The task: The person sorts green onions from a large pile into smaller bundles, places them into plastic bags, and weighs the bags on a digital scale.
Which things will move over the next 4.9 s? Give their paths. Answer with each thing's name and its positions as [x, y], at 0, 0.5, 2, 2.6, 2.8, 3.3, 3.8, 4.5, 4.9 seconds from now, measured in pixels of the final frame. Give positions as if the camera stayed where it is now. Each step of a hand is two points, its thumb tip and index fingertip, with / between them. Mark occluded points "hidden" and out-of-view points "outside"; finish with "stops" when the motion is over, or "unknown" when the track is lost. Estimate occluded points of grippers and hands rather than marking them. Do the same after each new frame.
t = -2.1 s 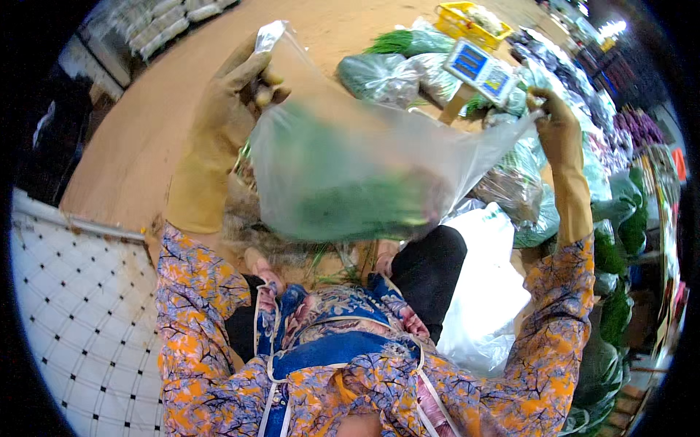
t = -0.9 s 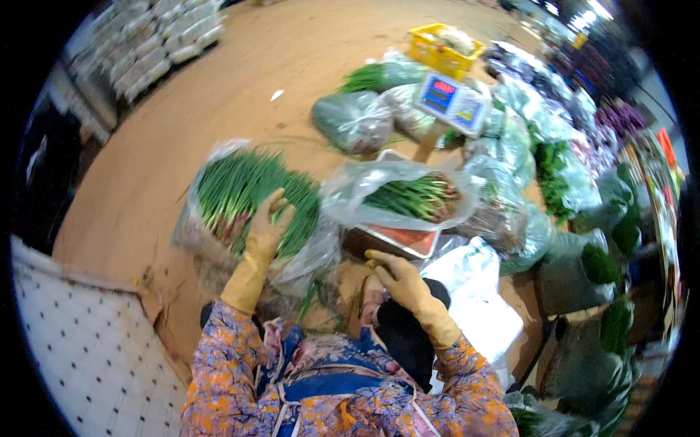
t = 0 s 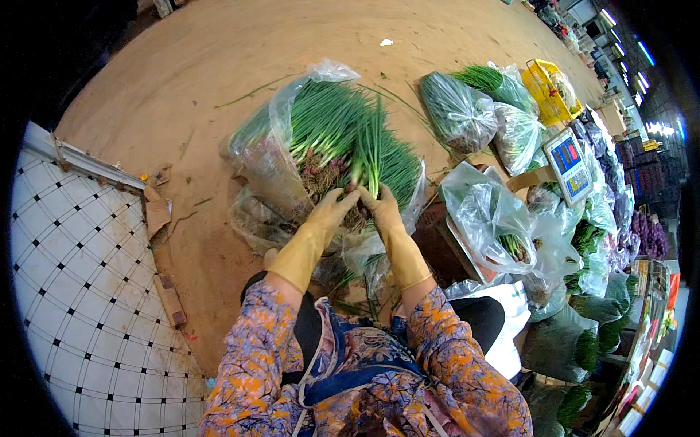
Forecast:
clear plastic bag of green onions: [498, 229] [498, 229] [498, 229] [510, 229] [507, 228] [502, 218] [508, 221] [525, 259] [509, 256]
bunch of green onions: [369, 158] [377, 178] [457, 142] [469, 259] [483, 200] [529, 228] hidden hidden hidden
left hand: [356, 193]/[348, 193] [372, 204]/[368, 205] [385, 214]/[368, 191] [512, 202]/[509, 194] [505, 177]/[508, 174] [500, 184]/[498, 175] [524, 166]/[521, 171] [562, 265]/[559, 266] [527, 230]/[522, 234]
right hand: [364, 188]/[372, 185] [381, 200]/[371, 200] [463, 198]/[458, 179] [513, 246]/[512, 233] [511, 212]/[507, 200] [558, 253]/[591, 245] [557, 245]/[556, 247] [568, 265]/[564, 249] [536, 277]/[532, 274]

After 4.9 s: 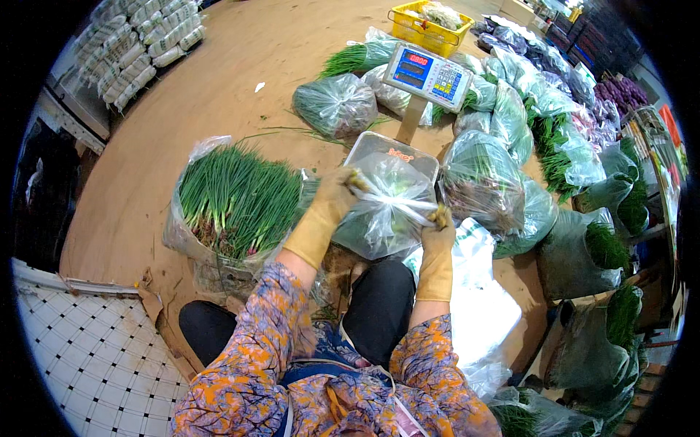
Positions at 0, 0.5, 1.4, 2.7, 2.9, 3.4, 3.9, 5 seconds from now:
clear plastic bag of green onions: [385, 204] [363, 208] [127, 261] [152, 304] stops
left hand: [353, 171]/[355, 178] [348, 164]/[347, 155] [107, 249]/[105, 245] [364, 311]/[370, 294] [409, 334]/[404, 323] [394, 330]/[397, 325] [403, 330]/[405, 326] [478, 336]/[472, 330]
right hand: [438, 205]/[429, 205] [413, 240]/[402, 239] [413, 218]/[416, 208] [453, 322]/[464, 315] [419, 338]/[426, 332] [424, 365]/[430, 360] [421, 317]/[434, 305] [451, 323]/[459, 309]

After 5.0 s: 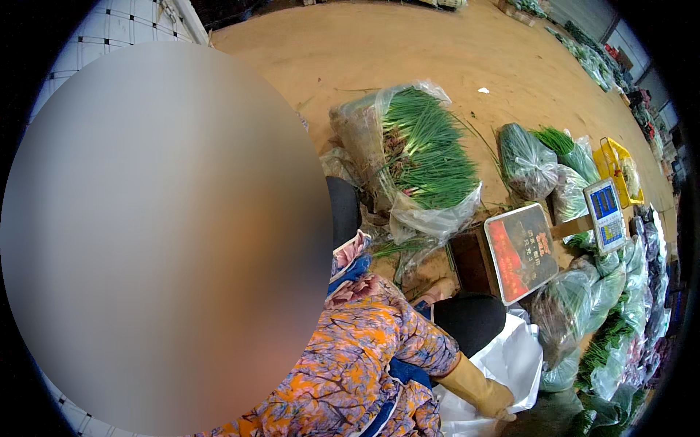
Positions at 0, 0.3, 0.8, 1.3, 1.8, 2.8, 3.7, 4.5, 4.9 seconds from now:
clear plastic bag with handles: hidden [502, 349] [447, 176] [364, 221] [362, 226] [376, 229] [368, 239] [358, 234] [362, 237]
left hand: [507, 403]/[496, 398] [467, 290]/[457, 285] [400, 183]/[419, 203] [358, 213]/[356, 206] [349, 213]/[349, 212] [364, 227]/[367, 225] [358, 231]/[364, 227] [354, 237]/[360, 237] [360, 238]/[363, 241]
right hand: [479, 383]/[492, 378] [477, 382]/[484, 380] [513, 344]/[508, 338] [422, 237]/[418, 239] [385, 218]/[387, 226] [362, 218]/[359, 225] [358, 221]/[356, 232] [359, 231]/[357, 240] [361, 228]/[360, 240]

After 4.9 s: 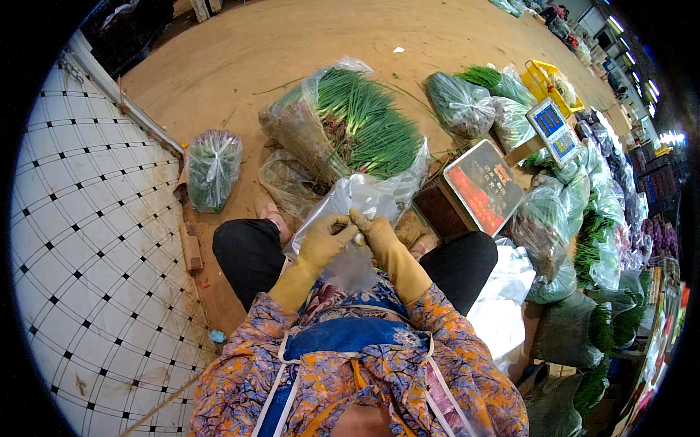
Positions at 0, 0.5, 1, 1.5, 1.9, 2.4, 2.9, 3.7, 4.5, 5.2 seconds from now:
clear plastic bag with handles: [350, 224] [343, 217] [357, 184] [356, 192] [315, 214] [290, 194] [279, 176] [278, 167] [284, 172] [303, 195]
bunch of green onions: hidden hidden hidden hidden hidden hidden [365, 113] [371, 119] [380, 138] [384, 155]
left hand: [348, 226]/[352, 227] [326, 214]/[326, 214] [246, 190]/[242, 184] [263, 176]/[258, 162] [262, 164]/[272, 158] [260, 157]/[258, 149] [334, 129]/[322, 132] [351, 132]/[351, 128] [353, 130]/[343, 138] [377, 191]/[374, 189]
right hand: [346, 215]/[348, 227] [367, 221]/[371, 218] [460, 162]/[448, 162] [443, 143]/[442, 124] [333, 255]/[325, 252] [336, 138]/[361, 128] [359, 128]/[362, 132] [362, 127]/[360, 134] [370, 147]/[359, 155] [382, 184]/[373, 184]

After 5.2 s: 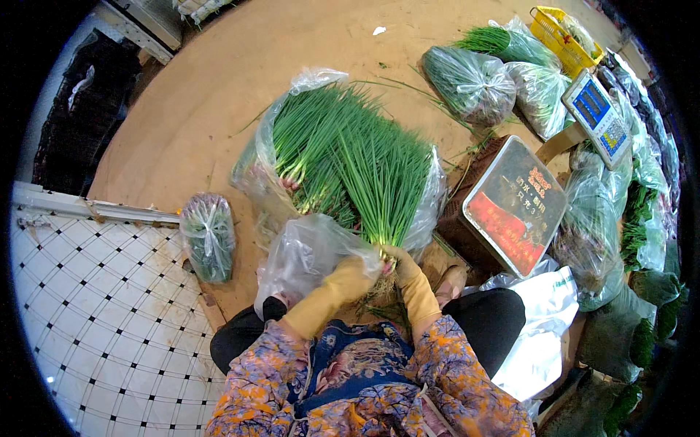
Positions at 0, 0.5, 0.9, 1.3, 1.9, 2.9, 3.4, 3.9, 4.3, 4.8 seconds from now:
clear plastic bag with handles: [306, 257] [274, 313] [242, 331] [334, 302] [346, 297] stops
bunch of green onions: [385, 202] [473, 196] [275, 318] [344, 309] [331, 299] [331, 299] hidden hidden hidden hidden
bunch of green onions: hidden hidden hidden hidden hidden hidden [401, 249] [402, 242] [410, 224] [402, 232]
large open sack of green onions: [328, 153] [328, 153] [328, 153] [328, 153] [325, 175] [334, 187] [350, 174] stops
left hand: [377, 270]/[375, 262] [163, 346]/[211, 344] [122, 318]/[129, 292] [258, 310]/[259, 311] [293, 221]/[294, 217] [291, 236]/[285, 222] [370, 275]/[359, 263] [386, 262]/[379, 260] [381, 258]/[376, 250] [355, 242]/[359, 235]
right hand: [387, 246]/[377, 243] [430, 256]/[406, 233] [296, 343]/[291, 323] [332, 273]/[332, 257] [312, 236]/[312, 219] [425, 269]/[433, 268] [403, 280]/[414, 274] [399, 254]/[399, 260] [426, 254]/[416, 247] [413, 255]/[398, 252]

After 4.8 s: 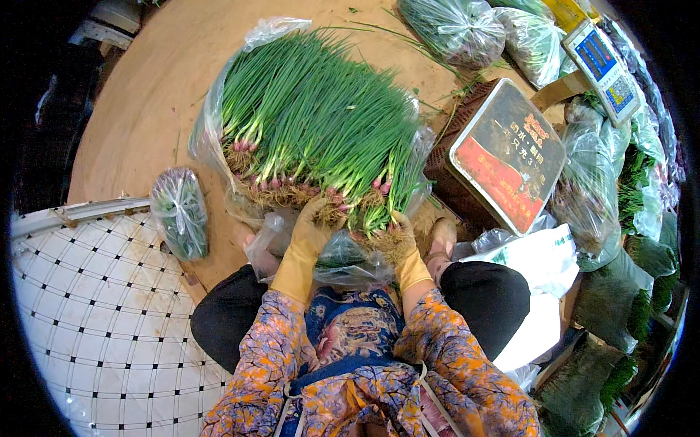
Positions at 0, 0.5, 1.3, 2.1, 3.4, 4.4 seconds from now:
clear plastic bag with handles: [334, 260] [334, 260] [334, 260] [334, 260] [316, 257] [306, 276]
bunch of green onions: [377, 186] [370, 186] [430, 172] [347, 169] [367, 157] [332, 281]
left hand: [323, 202]/[327, 194] [365, 204]/[359, 187] [300, 200]/[325, 192] [327, 221]/[325, 199] [236, 237]/[246, 230] [217, 283]/[211, 270]
right hand: [391, 211]/[375, 208] [372, 231]/[373, 231] [422, 210]/[398, 206] [343, 206]/[339, 213] [341, 213]/[340, 200] [373, 265]/[377, 259]

